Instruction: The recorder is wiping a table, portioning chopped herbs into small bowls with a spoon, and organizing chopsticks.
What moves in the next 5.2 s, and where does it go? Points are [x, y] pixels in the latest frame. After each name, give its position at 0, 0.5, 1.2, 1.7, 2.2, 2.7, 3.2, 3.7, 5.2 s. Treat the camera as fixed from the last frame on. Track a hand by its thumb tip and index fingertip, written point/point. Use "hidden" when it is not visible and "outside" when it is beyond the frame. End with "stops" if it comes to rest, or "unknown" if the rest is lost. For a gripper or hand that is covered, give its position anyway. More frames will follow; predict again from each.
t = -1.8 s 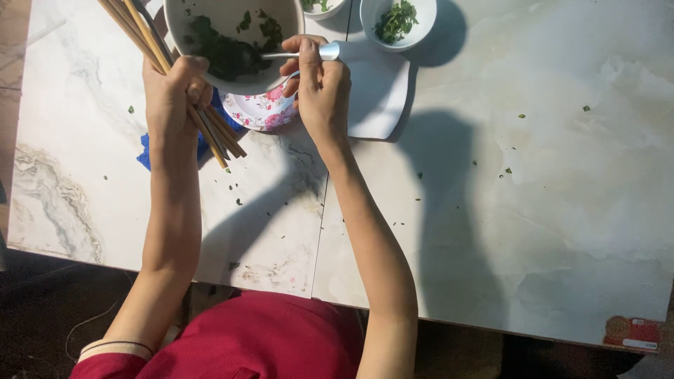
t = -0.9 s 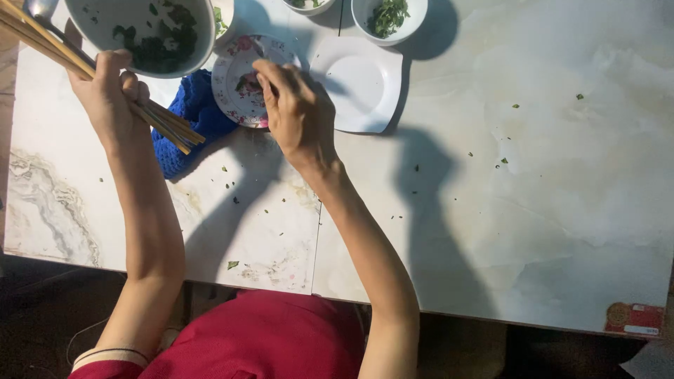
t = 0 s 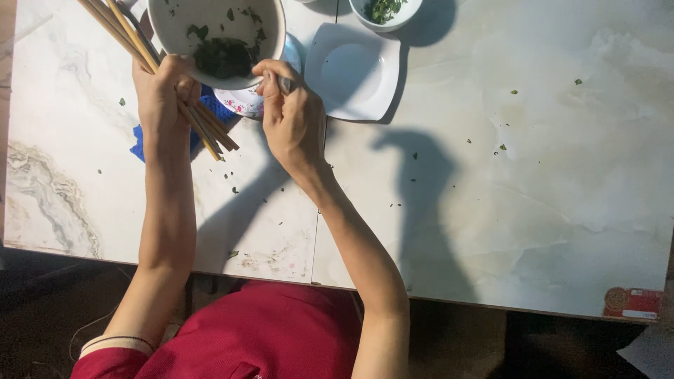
large white serving bowl: [217, 27] [204, 19] [206, 13] [204, 22] [172, 16] [205, 11] outside [302, 19] outside
metal spoon: [269, 72] [287, 55] [365, 54] [350, 36] [281, 7] stops
metal ladle: [142, 34] [130, 24] [136, 23] [129, 25] [125, 85] [117, 50] [108, 9] hidden [143, 15]
bunch of wooden chopsticks: [163, 76] [156, 71] [156, 65] [161, 69] [117, 65] [152, 72] [120, 60] [185, 117] [138, 46]
left hand: [186, 55]/[176, 29] [172, 49]/[168, 42] [175, 48]/[169, 48] [166, 38]/[167, 39] outside/[95, 17] [142, 3]/[133, 3] [158, 36]/[137, 6] [213, 141]/[187, 112] [163, 33]/[137, 23]
right hand: [268, 74]/[260, 71] [319, 51]/[296, 51] [391, 61]/[376, 63] [353, 44]/[344, 34] [227, 23]/[246, 6] [250, 19]/[285, 7] [322, 36]/[297, 43] [314, 55]/[288, 57] [353, 30]/[333, 33]

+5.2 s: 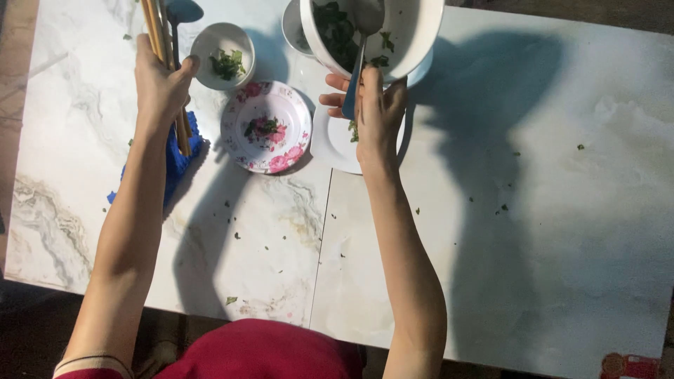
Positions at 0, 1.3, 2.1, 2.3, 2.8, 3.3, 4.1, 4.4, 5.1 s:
large white serving bowl: [372, 27] [331, 3] [302, 37] [317, 47] stops
metal ladle: [175, 42] hidden hidden hidden hidden hidden [262, 61] [261, 55] [259, 41]
small white bowl: [297, 28] outside [230, 20] [246, 22] [296, 97] [305, 170] [311, 204] stops
bunch of wooden chopsticks: [166, 68] [177, 40] [175, 40] [186, 40] [194, 59] [223, 78] [248, 67] [254, 75] [252, 87]
left hand: [191, 59]/[168, 48] outside/[197, 2] [193, 8]/[185, 12] [204, 7]/[200, 19] [227, 28]/[223, 46] [259, 62]/[259, 56] [244, 34]/[257, 39] [260, 44]/[262, 77] [272, 101]/[271, 84]
right hand: [368, 69]/[349, 70] [341, 34]/[321, 48] [311, 54]/[337, 46] [307, 35]/[339, 28] [326, 78]/[324, 70] [326, 158]/[310, 144] [253, 97]/[272, 100] [251, 93]/[254, 106] [254, 68]/[267, 64]

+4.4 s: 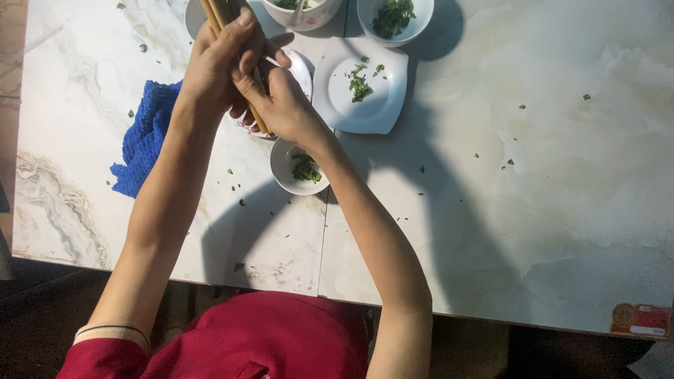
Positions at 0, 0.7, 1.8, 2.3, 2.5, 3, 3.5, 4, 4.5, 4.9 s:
metal ladle: [243, 30] [240, 13] [226, 78] [229, 57] [232, 59] [242, 55] [242, 53] [252, 64] [261, 74] [227, 64]
bunch of wooden chopsticks: [237, 53] [237, 66] [207, 77] [219, 84] [222, 84] [229, 81] [226, 82] [242, 108] [243, 84] [214, 79]
pair of wooden chopsticks: hidden [241, 39] [294, 88] [360, 42] [393, 38] [386, 33] [392, 51] stops
pair of wooden chopsticks: hidden hidden hidden hidden hidden hidden hidden [259, 49] [280, 77] [282, 71]
left hand: [240, 16]/[246, 54] [259, 81]/[256, 62] [265, 144]/[255, 130] [252, 94]/[259, 94] [253, 84]/[260, 84] [246, 78]/[257, 74] [241, 99]/[262, 86] [265, 96]/[258, 82] [252, 95]/[264, 110] [236, 84]/[248, 86]
right hand: [235, 73]/[240, 88] [235, 44]/[249, 39] [314, 7]/[288, 30] [342, 45]/[371, 20] [388, 52]/[408, 19] [390, 54]/[410, 30] [256, 63]/[266, 54] [239, 78]/[262, 79] [287, 57]/[290, 50] [294, 55]/[301, 37]

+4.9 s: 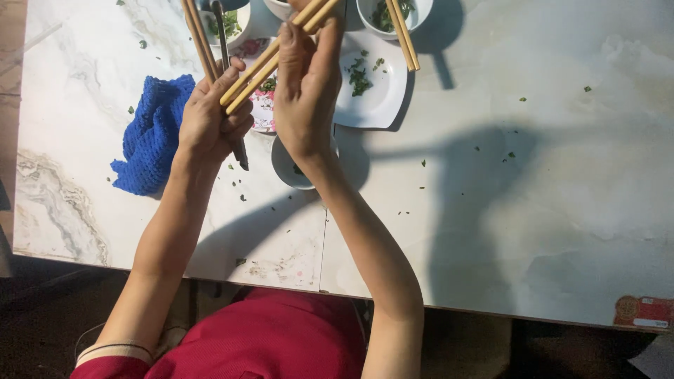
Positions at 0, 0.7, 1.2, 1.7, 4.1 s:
metal ladle: [222, 47] [167, 30] [48, 22] [67, 32] hidden
bunch of wooden chopsticks: [209, 63] [165, 57] [57, 51] [60, 49] [303, 99]
pair of wooden chopsticks: [279, 53] [244, 24] [194, 17] [197, 20] [239, 25]
left hand: [232, 69]/[244, 71] [172, 49]/[206, 57] [78, 36]/[100, 51] [84, 46]/[117, 58] unknown
right hand: [291, 35]/[299, 16] [229, 35]/[226, 27] [221, 65]/[213, 34] [240, 86]/[213, 34] [330, 135]/[343, 133]

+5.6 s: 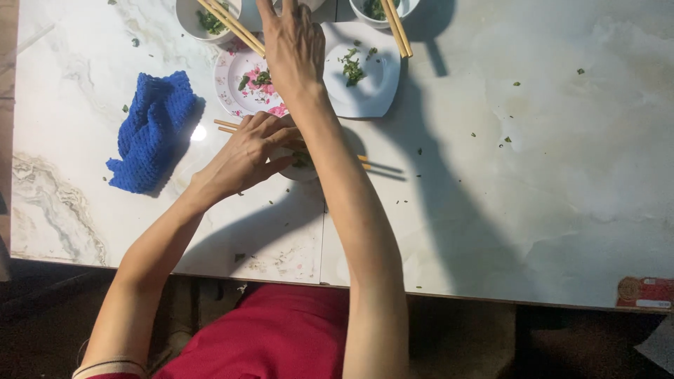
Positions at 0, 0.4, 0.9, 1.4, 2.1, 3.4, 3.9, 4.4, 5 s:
metal spoon: hidden hidden outside [252, 101] [230, 87] [225, 90] stops
pair of wooden chopsticks: [397, 25] [397, 25] [397, 25] [397, 25] [397, 25] outside outside [161, 44] [115, 69]
pair of wooden chopsticks: [232, 25] [232, 25] [232, 25] [232, 25] [232, 25] [232, 25] [232, 25] [232, 25] outside
left hand: [289, 163]/[299, 136] [275, 168]/[280, 132] [235, 122]/[236, 103] [204, 104]/[206, 86] [190, 69]/[199, 67] [260, 119]/[258, 94] [262, 81]/[258, 68] [224, 40]/[258, 34] [142, 46]/[156, 64]
right hand: [281, 28]/outside outside outside [219, 121]/[217, 113] [230, 86]/[241, 76] [325, 42]/[336, 22] [383, 2]/[396, 0] [250, 109]/[258, 102] outside

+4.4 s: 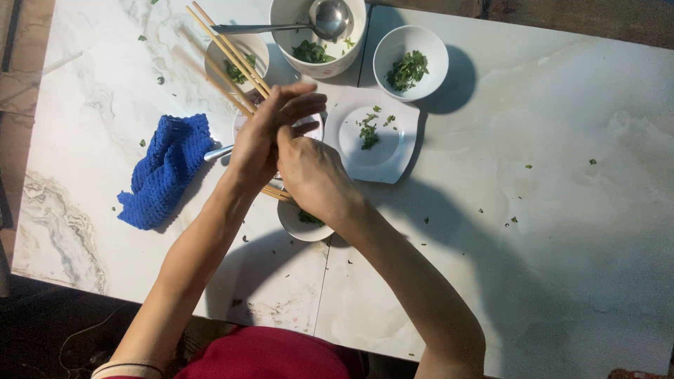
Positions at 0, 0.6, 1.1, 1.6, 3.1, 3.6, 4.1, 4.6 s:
medium white bowl: [410, 63] [410, 63] [410, 63] [410, 63] [410, 63] [410, 63] [410, 63] [393, 51]
bunch of wooden chopsticks: [282, 195] [282, 195] [282, 195] [282, 195] [273, 145] [219, 136] [201, 128] [199, 129]
pair of wooden chopsticks: [234, 95] [185, 105] [161, 104] [161, 113] hidden hidden hidden hidden
pair of wooden chopsticks: [234, 55] [220, 46] [217, 59] [178, 62] hidden hidden hidden hidden
left hand: [273, 90]/[302, 88] [195, 84]/[205, 100] [173, 85]/[181, 100] [159, 83]/[183, 87] [256, 140]/[274, 124] [210, 113]/[220, 129] [205, 103]/[208, 122] [221, 117]/[225, 119]
right hand: [283, 148]/[290, 142] [232, 40]/[230, 22] [228, 89]/[243, 73] [237, 119]/[239, 111] [269, 151]/[276, 145] [272, 151]/[280, 120] [413, 75]/[449, 67] [420, 76]/[421, 79]

